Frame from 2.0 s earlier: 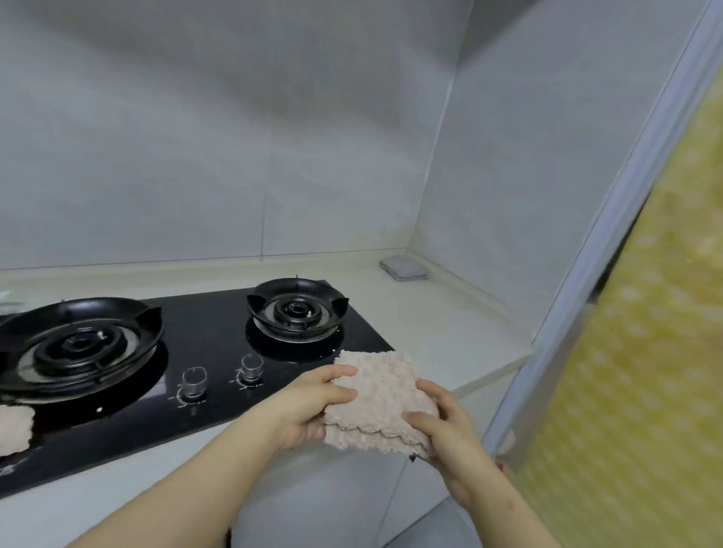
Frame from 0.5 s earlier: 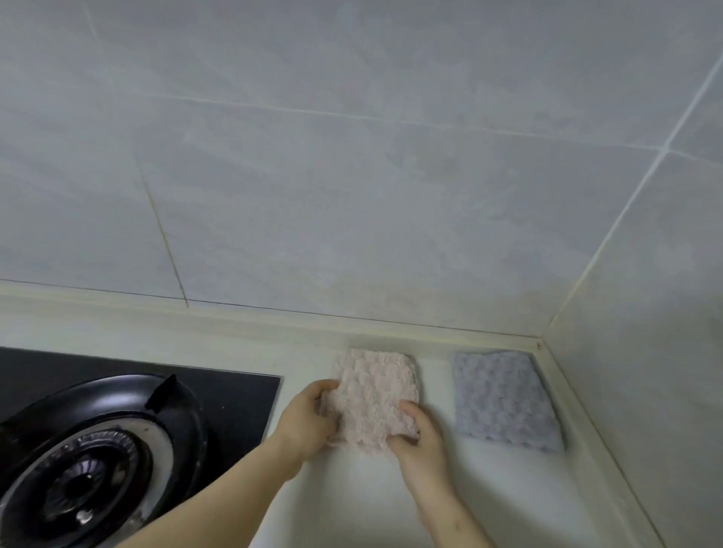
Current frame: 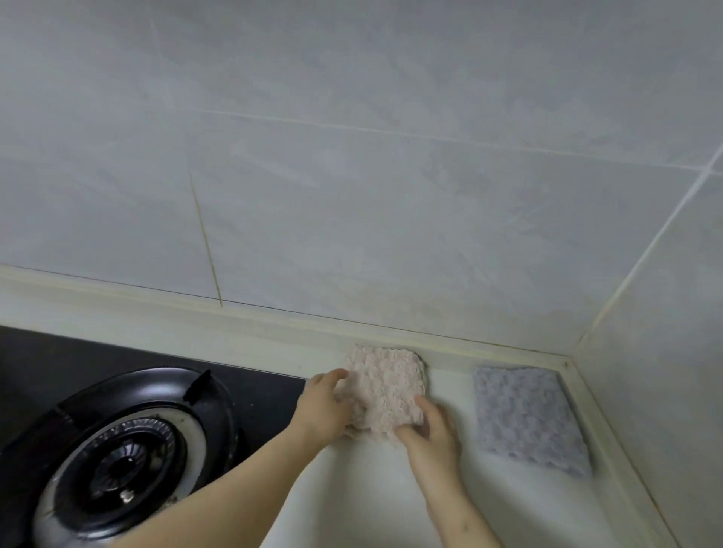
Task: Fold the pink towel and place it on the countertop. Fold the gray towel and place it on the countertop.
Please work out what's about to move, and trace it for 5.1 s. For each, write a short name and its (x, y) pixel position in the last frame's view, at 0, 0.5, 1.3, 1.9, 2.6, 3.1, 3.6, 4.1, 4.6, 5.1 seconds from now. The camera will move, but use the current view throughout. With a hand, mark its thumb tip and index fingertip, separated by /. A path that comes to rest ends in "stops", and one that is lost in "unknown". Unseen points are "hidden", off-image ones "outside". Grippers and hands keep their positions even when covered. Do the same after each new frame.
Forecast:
pink towel: (384, 388) (307, 455) hidden hidden hidden hidden hidden hidden hidden hidden
left hand: (340, 398)/(350, 367) outside unknown
right hand: (397, 427)/(408, 394) (22, 524)/(2, 518) unknown

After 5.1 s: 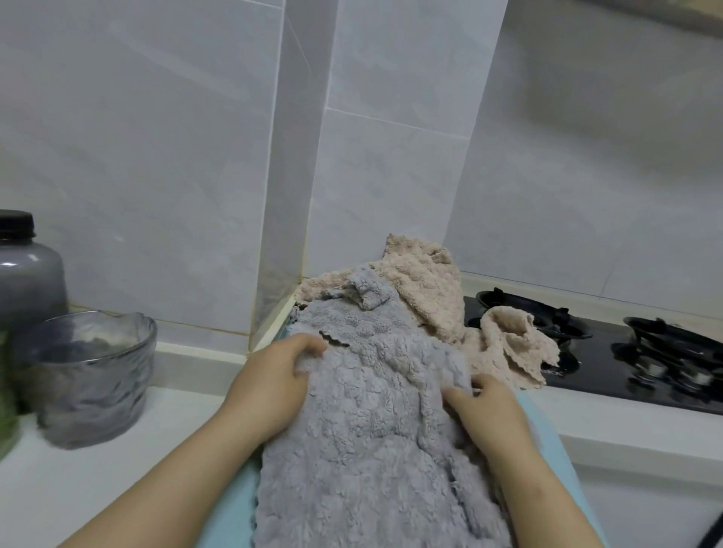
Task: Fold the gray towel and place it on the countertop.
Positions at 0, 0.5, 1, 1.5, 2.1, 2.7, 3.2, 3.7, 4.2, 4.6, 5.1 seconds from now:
gray towel: (373, 441) (384, 445) (411, 469) (433, 512) (388, 445) (391, 454) (392, 450) (386, 441) (409, 445) (415, 446) (344, 432)
left hand: (296, 365)/(327, 339) (309, 370)/(328, 328) (366, 516)/(357, 480) outside (302, 365)/(302, 355) (313, 391)/(291, 382) (308, 389)/(302, 378) (290, 355)/(300, 344) (410, 470)/(422, 385) (406, 489)/(413, 422) (325, 330)/(334, 334)
right hand: (445, 385)/(451, 390) (498, 390)/(510, 353) (488, 510)/(490, 467) outside (541, 517)/(530, 488) (484, 432)/(511, 431) (500, 405)/(516, 416) (503, 408)/(520, 374) (502, 428)/(517, 378) (515, 427)/(515, 390) (395, 329)/(393, 317)

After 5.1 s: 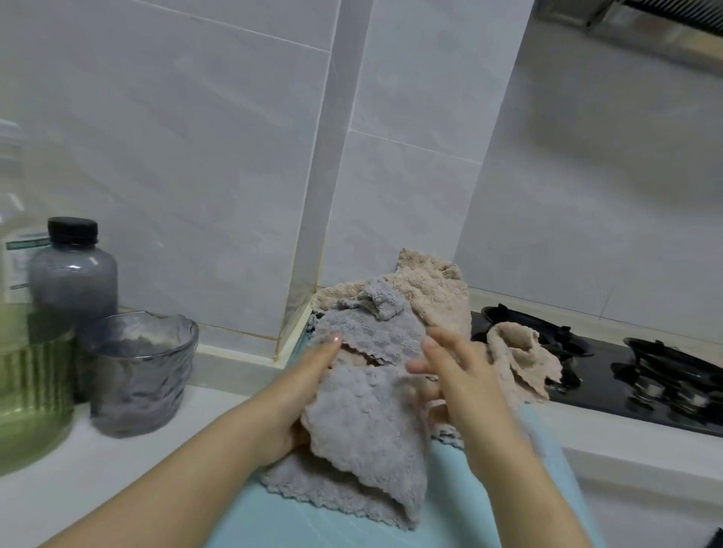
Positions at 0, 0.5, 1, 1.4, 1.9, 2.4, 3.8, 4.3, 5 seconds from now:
gray towel: (364, 435) (350, 439) (355, 431) (370, 414) (357, 421) (389, 416) outside outside outside
left hand: (350, 339)/(356, 344) (333, 417)/(347, 389) (351, 405)/(326, 359) (341, 393)/(329, 325) (342, 403)/(351, 375) (375, 410)/(369, 375) outside outside outside
right hand: (418, 341)/(415, 330) (378, 407)/(418, 359) (378, 417)/(406, 349) (411, 378)/(428, 354) (391, 397)/(414, 363) (426, 411)/(440, 373) outside outside outside

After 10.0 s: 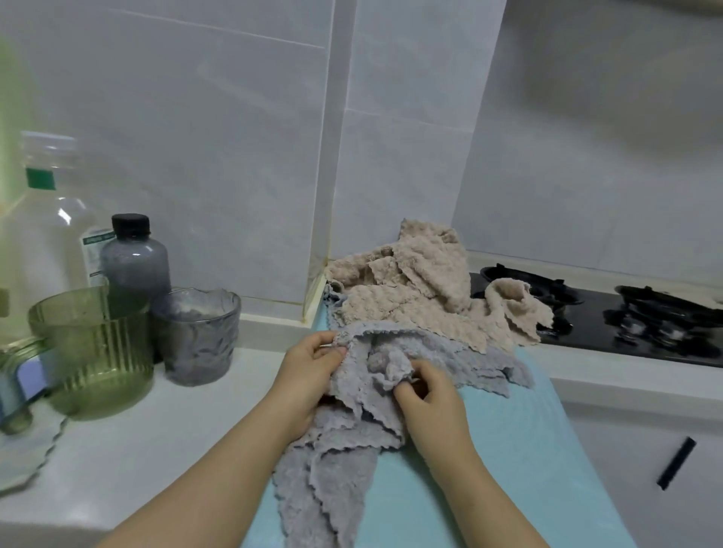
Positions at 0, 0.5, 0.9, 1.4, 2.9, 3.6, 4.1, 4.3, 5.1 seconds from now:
gray towel: (350, 407) (397, 432) (401, 416) (405, 372) (423, 383) (433, 439) (414, 427) (408, 411) (402, 411)
left hand: (344, 349)/(345, 337) (330, 351)/(323, 329) (338, 312)/(339, 294) (347, 284)/(349, 250) (353, 415)/(375, 401) (347, 427)/(349, 392) (328, 360)/(327, 366) (326, 342)/(317, 356) (332, 335)/(327, 329)
right hand: (394, 379)/(385, 378) (496, 369)/(480, 382) (476, 389)/(468, 395) (490, 306)/(483, 302) (447, 457)/(437, 446) (537, 507)/(565, 521) (519, 396)/(539, 414) (502, 375)/(523, 388) (493, 377)/(502, 383)

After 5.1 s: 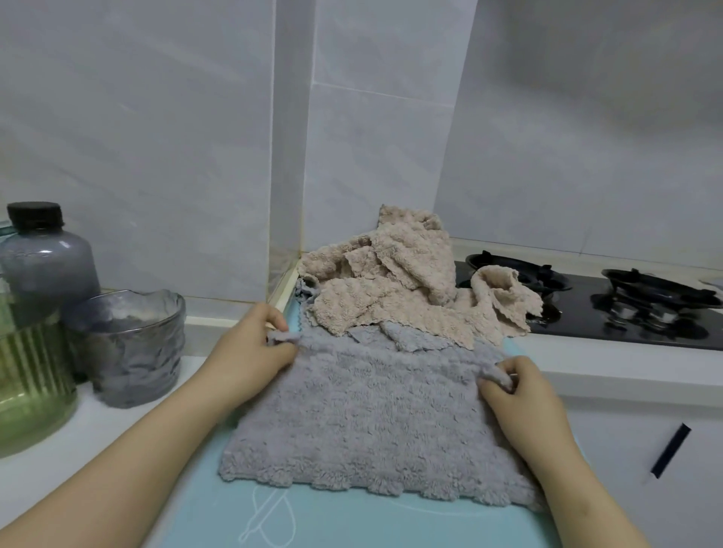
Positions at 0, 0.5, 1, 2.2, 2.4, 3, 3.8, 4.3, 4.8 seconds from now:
gray towel: (382, 418) (382, 404) (381, 403) (339, 397) (339, 397) (334, 398) (337, 409) (336, 397) (366, 355)
left hand: (298, 338)/(291, 331) (283, 334)/(305, 344) (303, 347)/(307, 342) (294, 305)/(305, 310) (323, 348)/(323, 319) (298, 340)/(309, 312) (317, 389)/(328, 358) (309, 378)/(324, 356) (328, 328)/(320, 310)
right hand: (481, 375)/(491, 382) (484, 337)/(473, 328) (476, 340)/(474, 331) (348, 307)/(357, 324) (367, 305)/(364, 326) (373, 329)/(366, 336) (369, 374)/(375, 354) (355, 378)/(384, 393) (379, 330)/(368, 327)

